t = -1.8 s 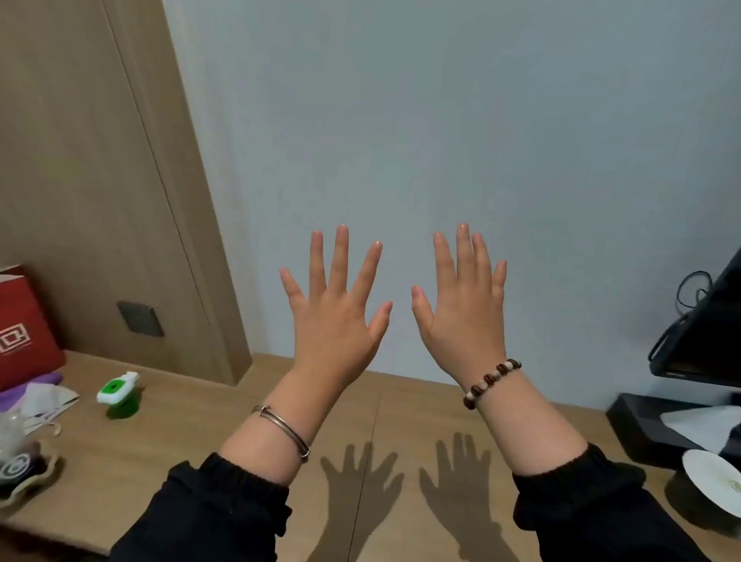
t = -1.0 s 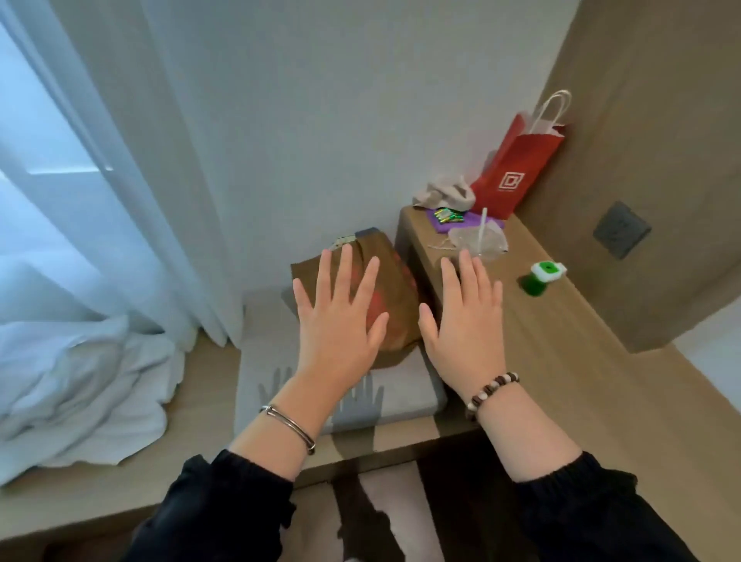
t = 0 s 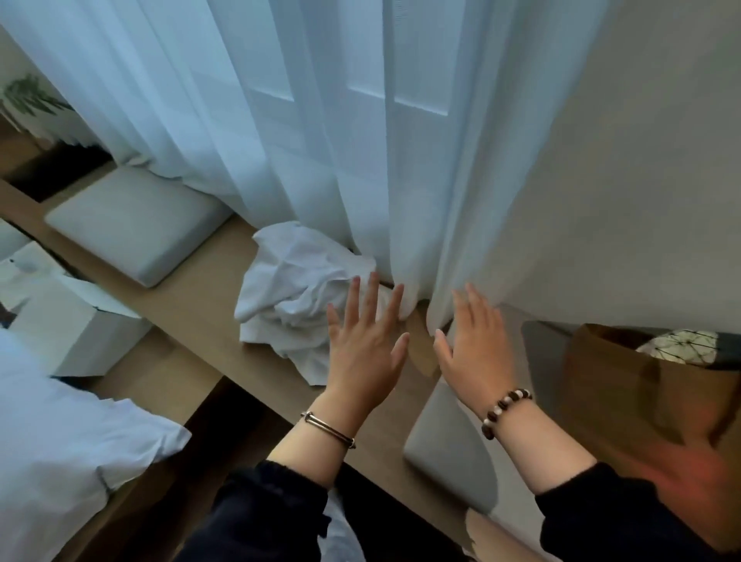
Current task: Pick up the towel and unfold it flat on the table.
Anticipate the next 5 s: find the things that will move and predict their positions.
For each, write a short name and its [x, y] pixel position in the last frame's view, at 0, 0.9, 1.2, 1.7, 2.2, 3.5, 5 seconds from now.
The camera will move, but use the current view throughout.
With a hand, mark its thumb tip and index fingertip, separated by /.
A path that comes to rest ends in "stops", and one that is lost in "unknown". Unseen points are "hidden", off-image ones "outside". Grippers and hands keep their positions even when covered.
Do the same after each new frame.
white towel: [313, 295] [309, 283] [303, 273] [291, 228] [293, 206] [378, 224] hidden
left hand: [404, 332]/[397, 282] [280, 283]/[282, 277] [277, 254]/[277, 253] [269, 183]/[265, 181] [275, 228]/[277, 196] [369, 170]/[381, 153] unknown
right hand: [437, 328]/[453, 287] [308, 295]/[329, 273] [302, 286]/[333, 265] [270, 215]/[278, 202] [280, 170]/[271, 161] [366, 187]/[413, 168] unknown

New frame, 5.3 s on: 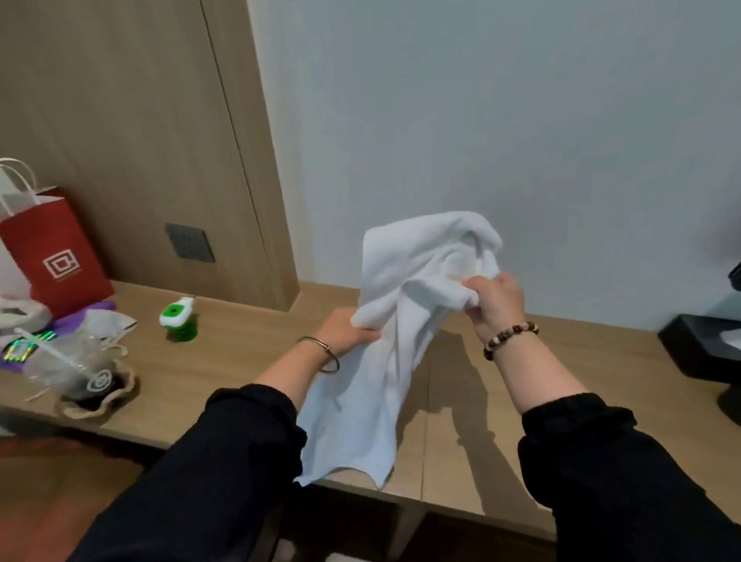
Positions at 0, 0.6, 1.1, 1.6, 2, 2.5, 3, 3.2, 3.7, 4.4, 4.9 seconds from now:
white towel: [391, 330] [452, 342] [451, 346] [465, 381] [458, 426] [443, 408] [458, 407] [455, 407] [472, 406] [488, 425] [483, 408]
left hand: [381, 337]/[377, 327] [440, 383]/[434, 356] [424, 369]/[418, 355] [401, 395]/[403, 388] [418, 435]/[409, 410] [445, 445]/[440, 405] [438, 439]/[429, 401] [434, 436]/[426, 399] [436, 442]/[441, 405] [456, 456]/[436, 453] [483, 459]/[479, 425]
right hand: [464, 286]/[468, 264] [485, 373]/[484, 348] [455, 372]/[458, 352] [460, 397]/[475, 410] [475, 419]/[481, 437] [497, 395]/[504, 394] [547, 350]/[561, 326] [473, 419]/[470, 397] [489, 413]/[491, 384] [506, 453]/[504, 424] [566, 436]/[578, 412]

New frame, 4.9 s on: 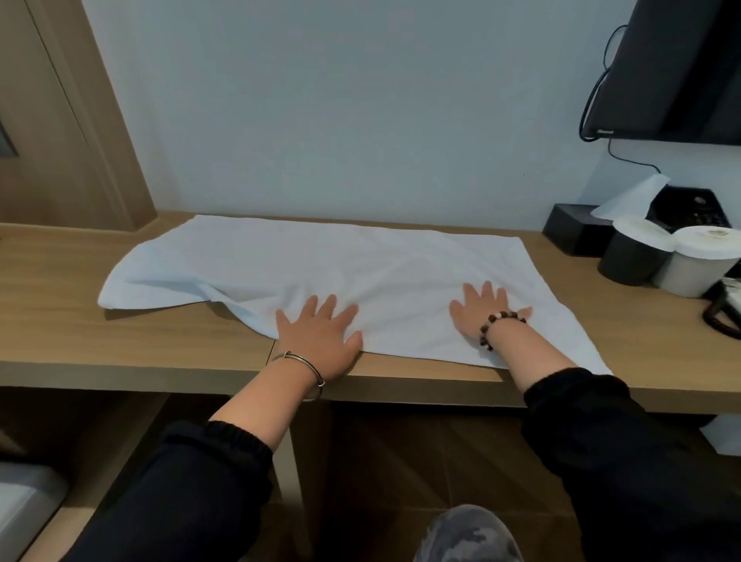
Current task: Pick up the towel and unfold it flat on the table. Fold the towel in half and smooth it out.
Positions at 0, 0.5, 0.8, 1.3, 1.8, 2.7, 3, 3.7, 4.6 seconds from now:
white towel: [359, 282] [362, 282] [372, 283] [361, 284] [357, 286] [365, 290] [354, 291] [356, 290] [349, 345]
left hand: [356, 330]/[356, 302] [272, 326]/[277, 315] [216, 324]/[231, 307] [157, 298]/[168, 293] [173, 282]/[187, 276] [321, 300]/[307, 296] [381, 302]/[367, 275] [383, 307]/[369, 280] [343, 316]/[339, 290]
right hand: [451, 299]/[465, 281] [373, 290]/[376, 266] [295, 302]/[296, 284] [290, 309]/[298, 283] [281, 325]/[287, 294] [417, 310]/[422, 289] [413, 284]/[416, 264] [437, 281]/[442, 268] [400, 295]/[411, 307]

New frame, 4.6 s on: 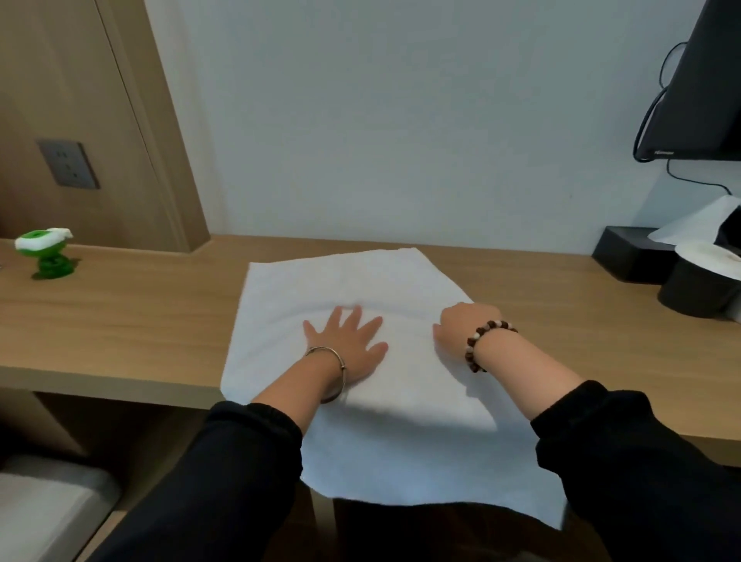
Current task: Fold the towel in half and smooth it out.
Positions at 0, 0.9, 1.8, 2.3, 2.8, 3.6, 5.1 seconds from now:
white towel: [388, 371] [400, 386] [401, 372] [397, 330] [419, 314] [433, 361] [429, 351]
left hand: [383, 341]/[378, 315] [352, 285]/[343, 269] [310, 257]/[301, 254] [304, 206]/[313, 205] [315, 187]/[321, 173] [384, 317]/[378, 294] [352, 327]/[359, 319]
right hand: [441, 321]/[452, 335] [425, 287]/[430, 271] [461, 258]/[471, 260] [465, 205]/[462, 209] [492, 158]/[497, 161] [449, 320]/[453, 298] [503, 325]/[483, 317]

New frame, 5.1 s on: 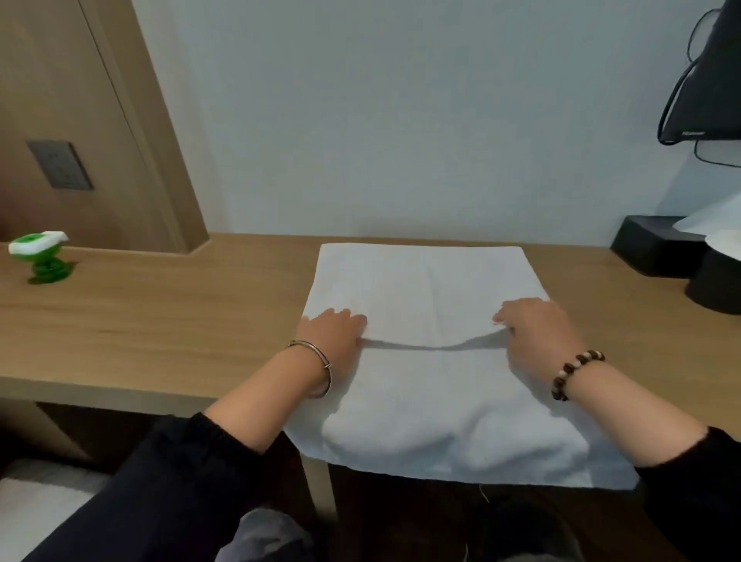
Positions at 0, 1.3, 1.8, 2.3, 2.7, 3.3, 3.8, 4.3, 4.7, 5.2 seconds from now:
white towel: [434, 353] [441, 330] [429, 300] [435, 312] [440, 312] [438, 316] [440, 315] [434, 317] stops
left hand: [352, 329]/[360, 320] [320, 332]/[360, 306] [339, 331]/[362, 312] [348, 362]/[364, 340] [348, 372]/[340, 324] [328, 390]/[323, 327] [316, 398]/[322, 370] [317, 396]/[318, 370] [317, 395]/[320, 370] [315, 393]/[321, 378]
right hand: [515, 326]/[493, 317] [573, 332]/[538, 307] [523, 338]/[497, 314] [566, 360]/[514, 329] [388, 358]/[356, 330] [360, 349]/[344, 341] [363, 356]/[348, 349] [353, 360]/[332, 354] [348, 377]/[330, 372] [347, 387]/[329, 383]

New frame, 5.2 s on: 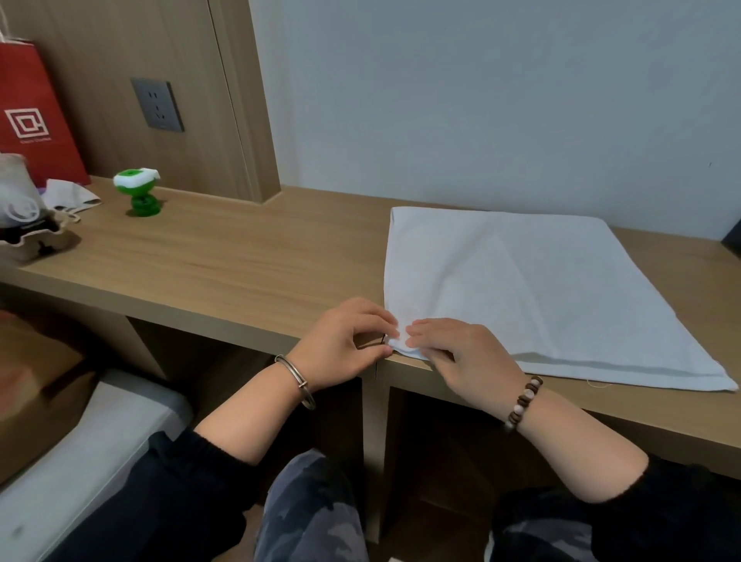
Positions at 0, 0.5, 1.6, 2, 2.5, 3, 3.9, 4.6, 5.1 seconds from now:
white towel: [527, 290] [529, 275] [527, 279] [521, 278] [525, 281] [501, 273] [491, 275] [482, 273] [483, 273]
left hand: [390, 347]/[397, 333] [411, 313]/[414, 307] [465, 297]/[460, 291] [467, 310]/[471, 283] [462, 307]/[468, 282] [490, 304]/[484, 272] [471, 292]/[456, 282] [517, 312]/[500, 276] [516, 311]/[499, 277]
right hand: [422, 346]/[402, 340] [473, 319]/[458, 312] [498, 333]/[485, 333] [557, 327]/[539, 323] [557, 354]/[535, 343] [534, 337]/[507, 328] [585, 353]/[564, 348] [634, 315]/[631, 340] [623, 320]/[652, 353]

